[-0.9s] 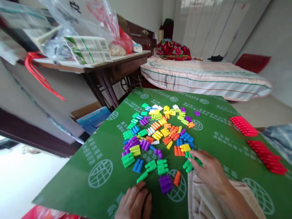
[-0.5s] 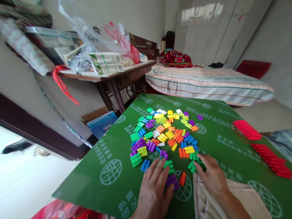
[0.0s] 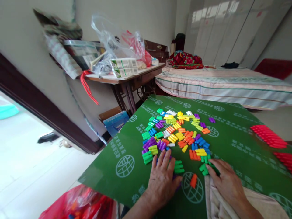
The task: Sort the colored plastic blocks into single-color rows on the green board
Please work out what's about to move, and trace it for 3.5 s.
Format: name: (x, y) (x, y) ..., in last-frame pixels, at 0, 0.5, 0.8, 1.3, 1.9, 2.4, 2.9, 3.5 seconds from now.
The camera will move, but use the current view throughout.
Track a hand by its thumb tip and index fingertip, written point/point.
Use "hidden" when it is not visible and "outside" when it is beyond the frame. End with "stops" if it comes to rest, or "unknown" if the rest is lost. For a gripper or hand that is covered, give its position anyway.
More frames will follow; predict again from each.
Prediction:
green three-peg block: (147, 158) (143, 158) (145, 158) (144, 158) (142, 157) (142, 161) (147, 165) hidden
lime green block: (153, 150) (155, 151) (157, 152) hidden hidden hidden hidden (161, 162)
purple three-peg block: (162, 145) (162, 145) (167, 147) (166, 149) (165, 150) (164, 151) (170, 156) (168, 156)
purple block: (172, 153) (169, 153) (174, 157) (174, 157) (173, 155) (173, 157) (177, 158) (177, 158)
left hand: (179, 178)/(175, 160) (172, 165)/(166, 149) (178, 168)/(172, 155) (172, 166)/(168, 155) (170, 155)/(165, 142) (169, 157)/(163, 146) (174, 164)/(170, 154) (167, 147)/(164, 139)

